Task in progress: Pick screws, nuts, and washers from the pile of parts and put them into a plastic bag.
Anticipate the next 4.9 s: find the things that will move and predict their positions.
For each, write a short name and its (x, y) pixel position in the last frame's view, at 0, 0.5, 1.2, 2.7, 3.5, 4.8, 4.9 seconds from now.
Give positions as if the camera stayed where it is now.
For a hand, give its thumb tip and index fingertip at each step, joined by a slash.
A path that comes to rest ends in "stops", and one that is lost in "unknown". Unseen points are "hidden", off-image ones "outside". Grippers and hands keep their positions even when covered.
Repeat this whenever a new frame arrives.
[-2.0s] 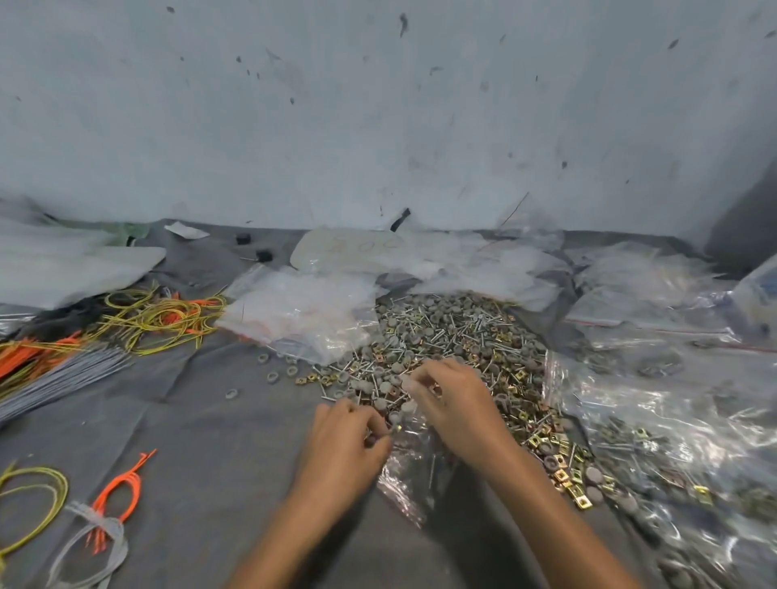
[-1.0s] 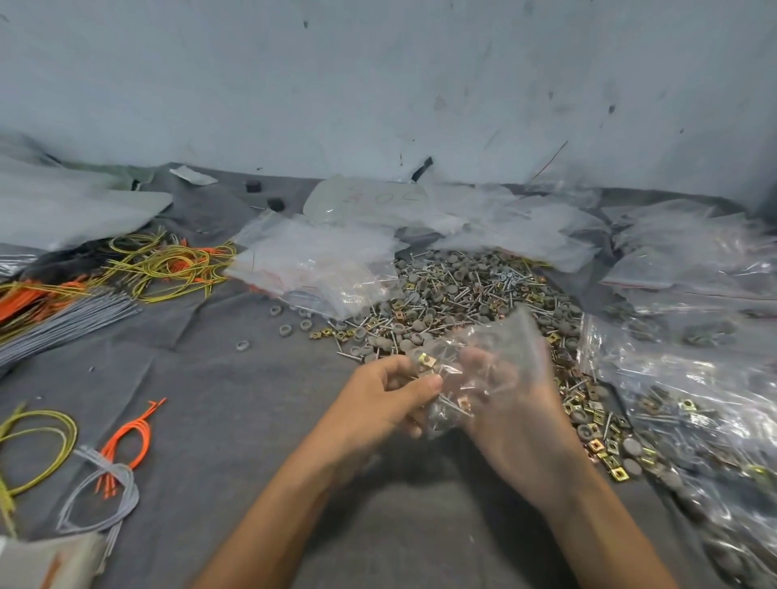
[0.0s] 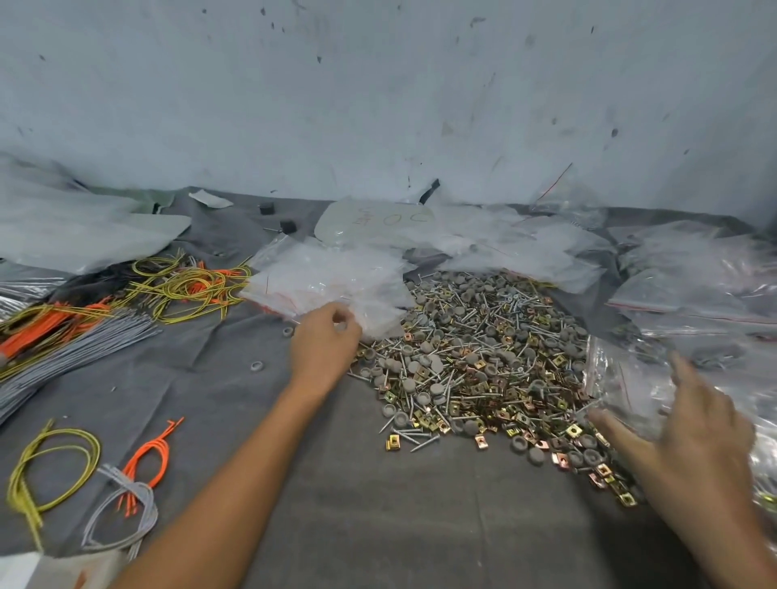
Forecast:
small clear zip bag: (338, 298) (397, 352) (399, 361) (344, 401) (334, 410) (359, 415) (364, 418)
left hand: (350, 321)/(356, 322) (411, 397)/(399, 371) (409, 397)/(395, 408) (355, 385)/(357, 382) (352, 396)/(354, 394) (354, 413)/(358, 406) (364, 412)/(369, 407)
right hand: (590, 418)/(665, 362) (406, 365)/(420, 336) (394, 383)/(395, 409) (460, 374)/(444, 367) (462, 359)/(453, 351) (396, 442)/(374, 426) (432, 398)/(421, 393)

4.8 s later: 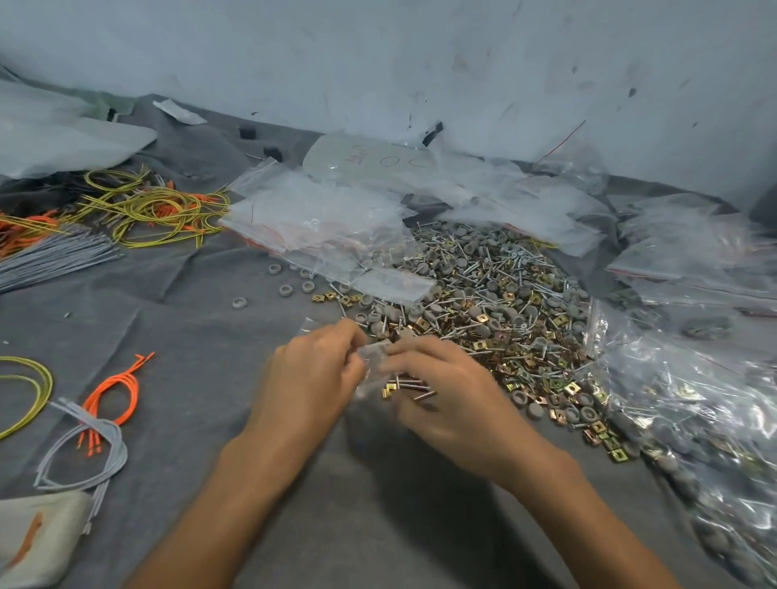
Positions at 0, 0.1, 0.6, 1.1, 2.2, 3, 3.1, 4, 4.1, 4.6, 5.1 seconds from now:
left hand: (353, 359)/(359, 352) (365, 359)/(372, 354) (382, 364)/(396, 348) (383, 368)/(394, 346) (376, 361)/(387, 336) (379, 363)/(388, 335) (379, 365)/(388, 335) (376, 366)/(386, 331) (376, 367)/(386, 332) (375, 371)/(383, 335) (373, 372)/(375, 340)
right hand: (401, 390)/(378, 373) (440, 348)/(429, 342) (447, 335)/(446, 325) (460, 329)/(462, 335) (447, 308)/(442, 303) (450, 314)/(448, 319) (431, 326)/(427, 323) (445, 336)/(434, 336) (446, 337)/(435, 335) (433, 338)/(427, 342) (448, 321)/(438, 321)

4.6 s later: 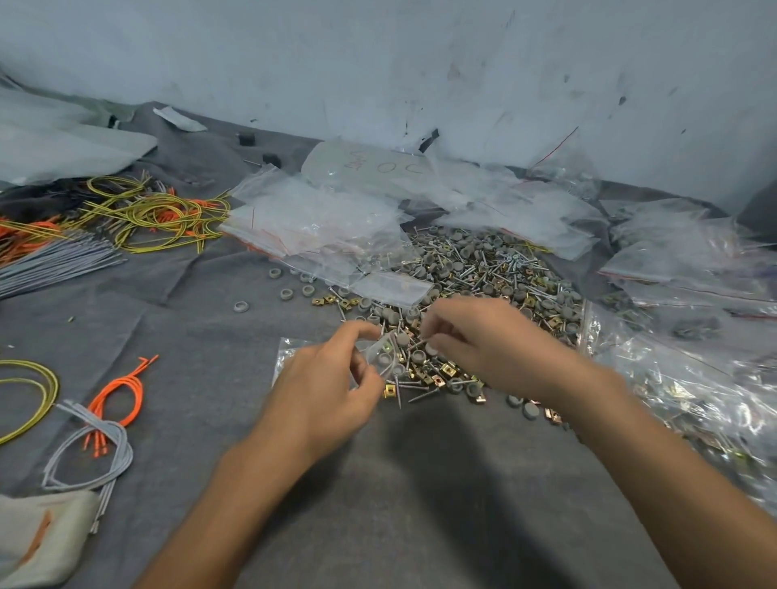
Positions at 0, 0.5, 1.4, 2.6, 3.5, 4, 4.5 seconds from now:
left hand: (375, 371)/(382, 336) (372, 372)/(375, 341) (374, 374)/(379, 340) (365, 371)/(368, 334) (370, 373)/(373, 336) (364, 369)/(364, 331) (356, 360)/(356, 326)
right hand: (430, 338)/(425, 342) (445, 322)/(435, 323) (470, 357)/(456, 350) (384, 389)/(409, 383) (408, 367)/(423, 365) (375, 355)/(367, 344) (414, 367)/(410, 368)

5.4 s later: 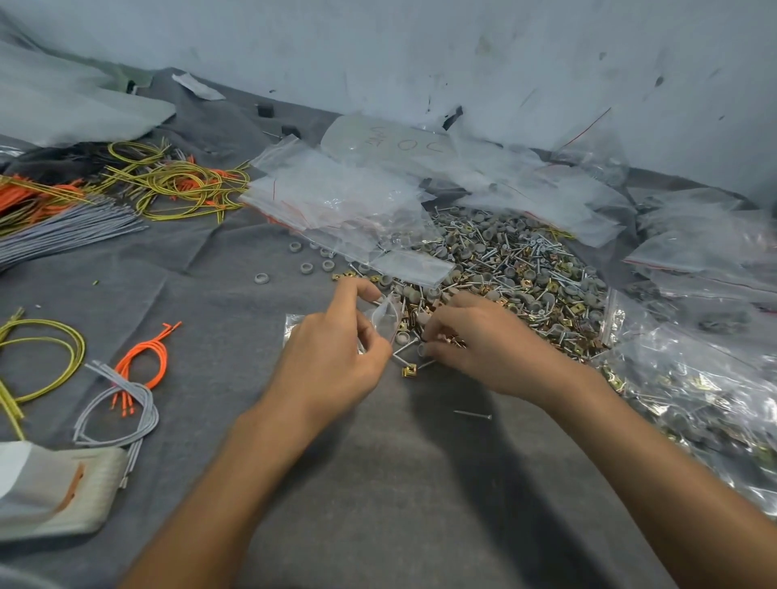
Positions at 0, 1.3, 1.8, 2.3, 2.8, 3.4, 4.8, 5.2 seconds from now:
small clear zip bag: (367, 325) (369, 325) (371, 324) (371, 323) (370, 324) (370, 318) (382, 318) (383, 315)
left hand: (379, 338)/(380, 300) (380, 339)/(383, 301) (384, 338)/(385, 301) (381, 339)/(384, 302) (376, 334)/(374, 297) (371, 323)/(364, 297) (368, 326)/(373, 299) (369, 326)/(374, 299)
right hand: (423, 346)/(427, 341) (404, 318)/(410, 305) (480, 297)/(481, 292) (429, 326)/(424, 321) (388, 301)/(378, 311) (389, 304)/(381, 302) (547, 398)/(556, 393) (534, 379)/(546, 379)

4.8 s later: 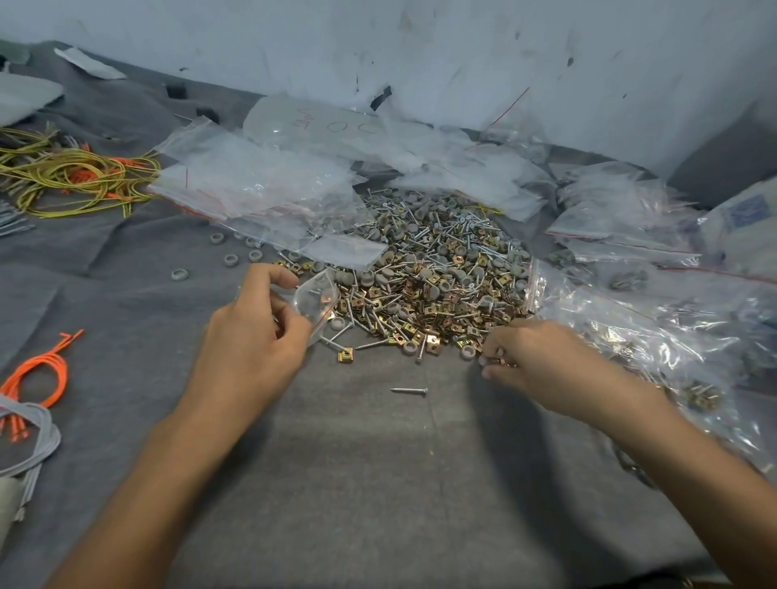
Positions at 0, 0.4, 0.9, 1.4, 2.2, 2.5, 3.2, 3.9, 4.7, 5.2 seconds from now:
small clear zip bag: (308, 304) (309, 301) (313, 303) (290, 301) (288, 296) (291, 298) (295, 301) (299, 304) (308, 303) (309, 304)
left hand: (296, 313)/(296, 285) (296, 314)/(297, 285) (303, 317)/(306, 286) (305, 316)/(304, 283) (282, 305)/(278, 271) (283, 306)/(280, 271) (289, 306)/(286, 273) (296, 307)/(296, 277) (299, 310)/(301, 281) (301, 313)/(302, 283)
right hand: (479, 366)/(486, 360) (466, 349)/(477, 348) (455, 346)/(461, 344) (314, 311)/(308, 302) (339, 355)/(348, 345) (353, 356)/(362, 346) (343, 327)/(341, 291) (312, 294)/(303, 289) (424, 352)/(438, 351) (382, 307)/(378, 301)

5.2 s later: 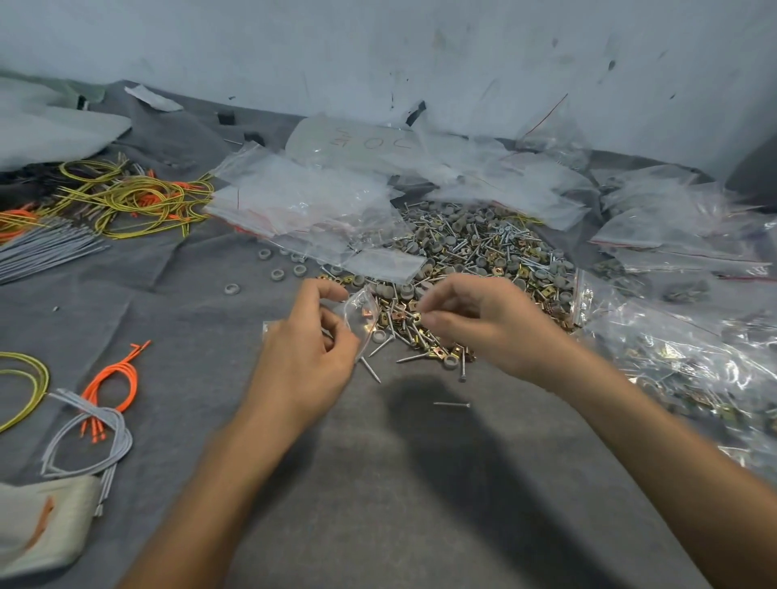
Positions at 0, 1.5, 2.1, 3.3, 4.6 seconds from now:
right hand: (424, 322)/(421, 316) (469, 332)/(473, 340) (455, 331)/(452, 339) (356, 309)/(359, 296) (465, 357)/(455, 346)

